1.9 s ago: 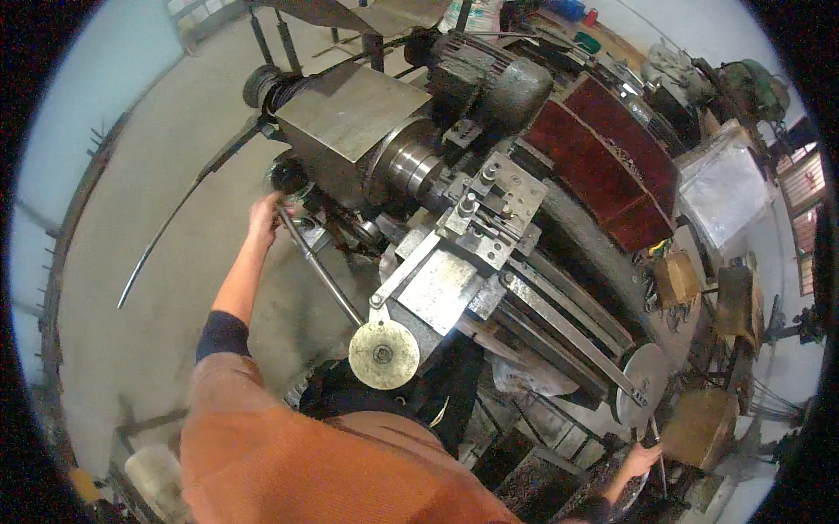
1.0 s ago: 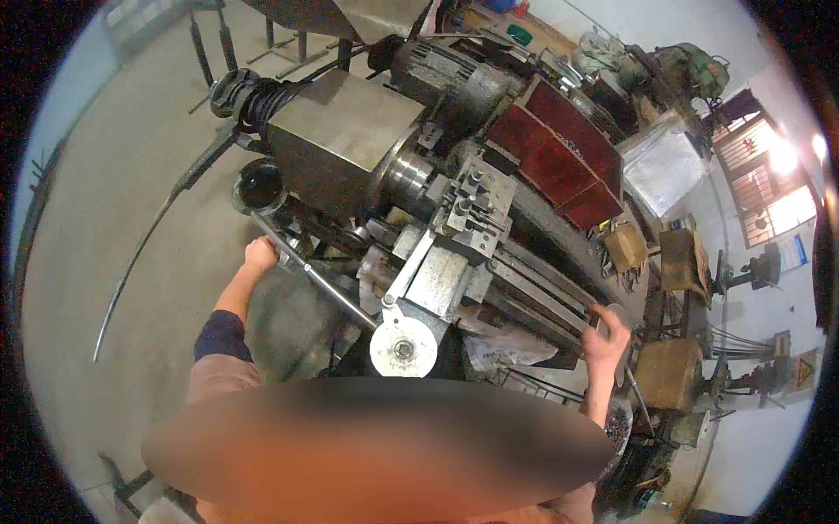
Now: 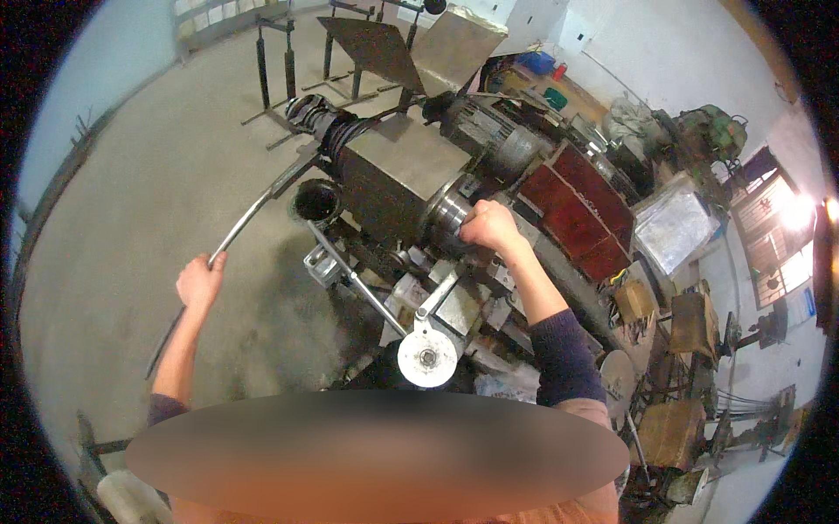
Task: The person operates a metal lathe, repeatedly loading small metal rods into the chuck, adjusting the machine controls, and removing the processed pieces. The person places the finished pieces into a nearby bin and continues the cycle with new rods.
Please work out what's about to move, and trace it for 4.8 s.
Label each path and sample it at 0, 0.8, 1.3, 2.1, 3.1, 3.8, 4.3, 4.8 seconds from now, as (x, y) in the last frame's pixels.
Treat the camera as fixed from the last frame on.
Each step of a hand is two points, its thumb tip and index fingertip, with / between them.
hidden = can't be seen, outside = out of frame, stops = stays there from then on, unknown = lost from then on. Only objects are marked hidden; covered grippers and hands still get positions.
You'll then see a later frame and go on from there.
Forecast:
long curved metal lever: (233, 233) (263, 233) stops
short hollow metal rod: hidden (471, 321) (461, 331) (487, 328) hidden hidden hidden hidden
left hand: (220, 254)/(205, 266) (467, 317)/(459, 334) (449, 321)/(463, 332) (475, 322)/(481, 344) (382, 269)/(386, 260) (373, 272)/(375, 263) (378, 275)/(379, 265) (381, 277)/(383, 267)
right hand: (471, 232)/(473, 225) (477, 356)/(478, 339) (465, 378)/(465, 345) (498, 373)/(483, 338) (528, 423)/(538, 409) (518, 473)/(522, 477) stops

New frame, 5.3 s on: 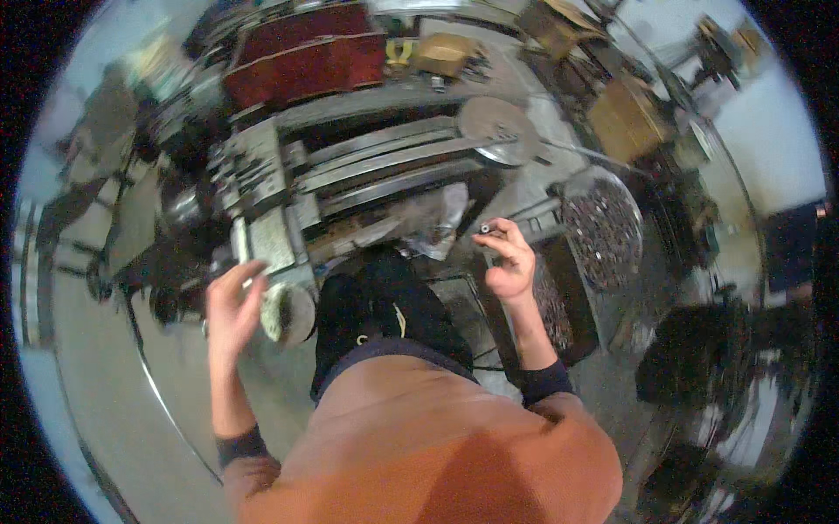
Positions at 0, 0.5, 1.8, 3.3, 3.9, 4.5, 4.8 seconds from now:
steel lever with large gray disc: (590, 156) (590, 156) (590, 156) (590, 156) (597, 163) (573, 198) (583, 189)
short hollow metal rod: (488, 229) (336, 259) (218, 194) hidden hidden hidden hidden
left hand: (260, 282)/(260, 267) (320, 261)/(349, 276) (167, 428)/(162, 419) (217, 335)/(212, 337) (185, 320)/(193, 325) stops
right hand: (487, 270)/(481, 240) (364, 308)/(339, 268) (232, 195)/(230, 188) (432, 168)/(417, 150) (578, 163)/(579, 153) (564, 202)/(574, 199) (570, 186)/(580, 186)

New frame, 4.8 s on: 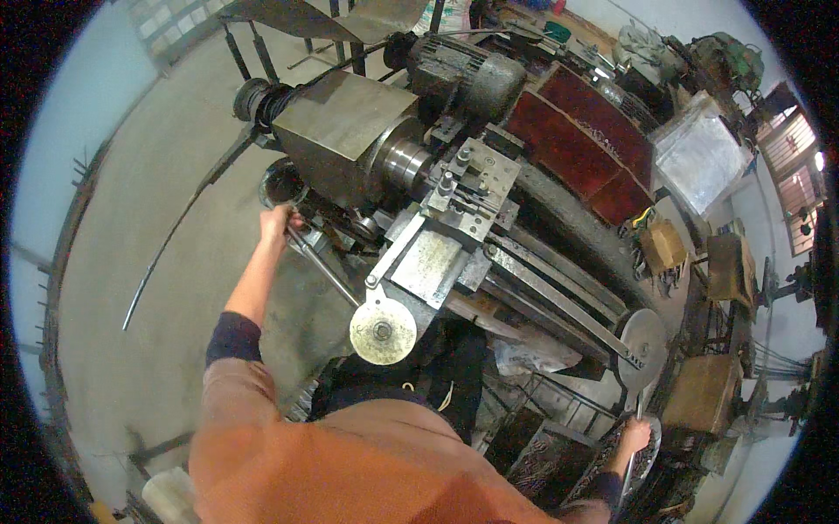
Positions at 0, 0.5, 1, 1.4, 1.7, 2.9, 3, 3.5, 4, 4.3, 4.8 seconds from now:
long curved metal lever: (181, 214) (181, 214) (181, 214) (181, 214) (181, 214) (181, 214) (181, 214) (184, 199) (217, 217) (220, 206) (210, 197)
steel lever with brass disc: (319, 263) (293, 305) (292, 315) stops
steel lever with large gray disc: (637, 430) (645, 431) (629, 435) (626, 435) (644, 428) (671, 419) stops
steel tool slide: (473, 191) (467, 203) (466, 203) (468, 198) (465, 200) (464, 207) stops
short hollow metal rod: hidden hidden hidden hidden hidden hidden hidden (415, 165) (439, 149) hidden hidden
left hand: (290, 208)/(293, 212) (231, 274)/(235, 277) (229, 287)/(228, 286) (229, 280)/(228, 279) (224, 292)/(227, 296) (301, 233)/(297, 228) (301, 233)/(295, 228) (167, 214)/(167, 225) (212, 271)/(202, 275) (224, 232)/(221, 235) (215, 220)/(218, 222)
right hand: (633, 420)/(638, 425) (641, 426)/(647, 431) (623, 435)/(627, 444) (623, 427)/(630, 431) (641, 417)/(653, 415) (631, 378)/(638, 367) (629, 327)/(634, 310) (424, 173)/(427, 167) (454, 152)/(466, 148) (605, 149)/(612, 128) (565, 457)/(567, 456)

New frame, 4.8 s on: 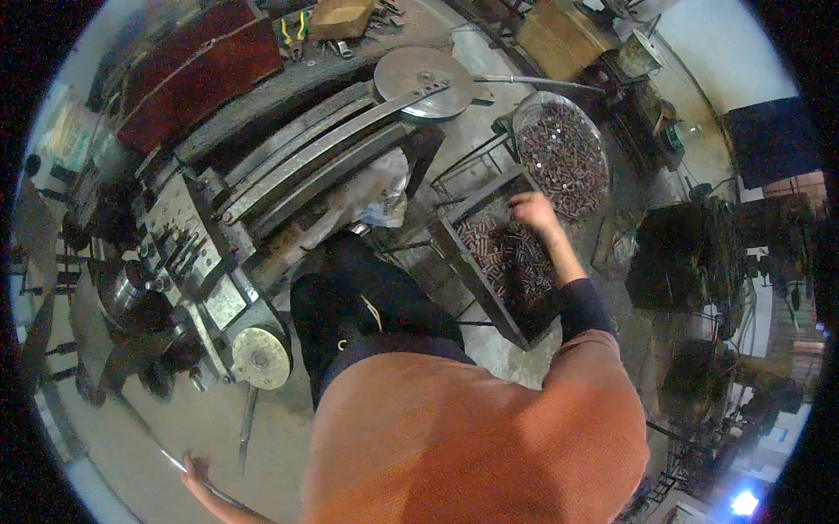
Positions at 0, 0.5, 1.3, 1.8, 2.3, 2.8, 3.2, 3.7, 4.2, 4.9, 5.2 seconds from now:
long curved metal lever: (164, 453) (168, 457) (168, 490) (168, 490) (168, 490) (174, 470) (180, 470) (184, 475) (167, 471) (162, 478) (162, 478)
short hollow metal rod: hidden hidden (269, 314) (255, 321) (235, 334) (142, 261) (153, 246) (151, 255) (152, 245) hidden hidden
left hand: (184, 453)/(187, 450) (184, 455)/(192, 460) (254, 314)/(287, 316) (247, 324)/(269, 322) (194, 363)/(196, 350) (210, 486)/(196, 483) (230, 481)/(228, 488) (240, 488)/(237, 496) (219, 503)/(214, 504) (197, 391)/(191, 393) (199, 389)/(197, 387)
right hand: (513, 207)/(515, 203) (491, 231)/(497, 223) (335, 372)/(279, 317) (299, 355)/(259, 334) (275, 368)/(254, 332) (152, 249)/(145, 254) (160, 243)/(159, 237) (158, 253)/(153, 250) (157, 245)/(155, 240) (184, 189)/(170, 181) (402, 106)/(391, 101)

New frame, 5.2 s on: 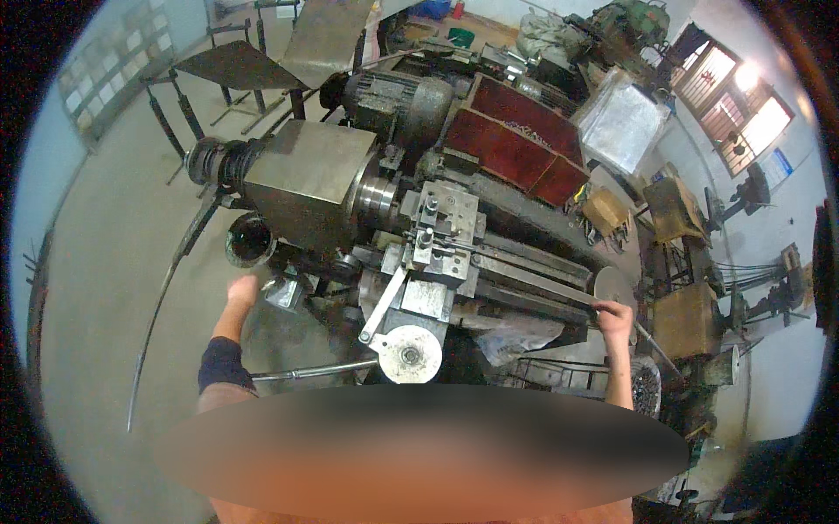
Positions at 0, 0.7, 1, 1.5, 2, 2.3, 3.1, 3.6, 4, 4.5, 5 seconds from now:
steel lever with brass disc: (302, 373) (304, 375) (303, 379) (304, 369) (300, 367) (309, 357) (322, 324) (325, 320) (318, 316) stops
steel lever with large gray disc: (659, 351) (653, 366) (629, 371) (622, 374) (624, 373) (647, 363) (618, 376) (653, 350) (652, 360) stops
left hand: (256, 290)/(256, 287) (236, 360)/(237, 368) (227, 356)/(227, 360) (221, 337)/(222, 337) (217, 343)/(216, 343) (236, 330)/(240, 330) (263, 269)/(266, 272) (269, 268)/(273, 271) (260, 290)/(253, 291) (284, 287)/(278, 288) (286, 287)/(283, 288)
right hand: (601, 313)/(597, 303) (639, 349)/(643, 344) (624, 372)/(629, 371) (617, 375)/(622, 376) (619, 372)/(626, 370) (635, 354)/(643, 350) (613, 374)/(619, 377) (642, 340)/(646, 340) (600, 372)/(615, 365) (575, 376)/(579, 367) (547, 301)/(546, 279)

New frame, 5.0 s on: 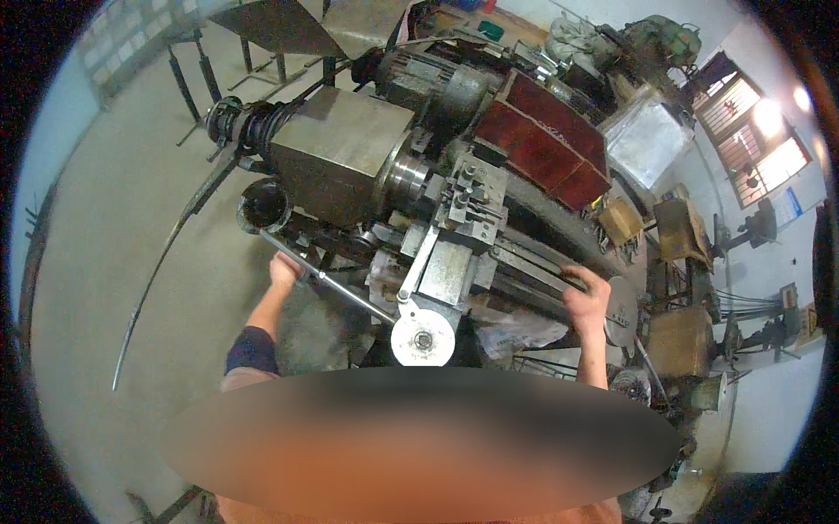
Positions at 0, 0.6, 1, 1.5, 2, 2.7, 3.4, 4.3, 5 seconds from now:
long curved metal lever: (173, 236) (167, 242) (190, 257) (205, 269) (210, 253) (201, 242) (201, 246) (230, 290) (230, 290)
short hollow metal rod: hidden hidden hidden hidden hidden hidden hidden (552, 338) (510, 314)
left hand: (292, 255)/(288, 257) (176, 246)/(171, 235) (179, 288)/(170, 302) (207, 311)/(190, 316) (208, 269)/(204, 269) (199, 261)/(193, 271) (203, 257)/(197, 263) (543, 335)/(533, 330) (496, 305)/(503, 326)
right hand: (569, 292)/(570, 270) (431, 191)/(433, 185) (427, 193)/(429, 183) (446, 185)/(455, 179) (616, 228)/(626, 204) (549, 423)/(555, 417) (548, 416)/(554, 413) (541, 399)/(548, 342) (513, 362)/(510, 327)

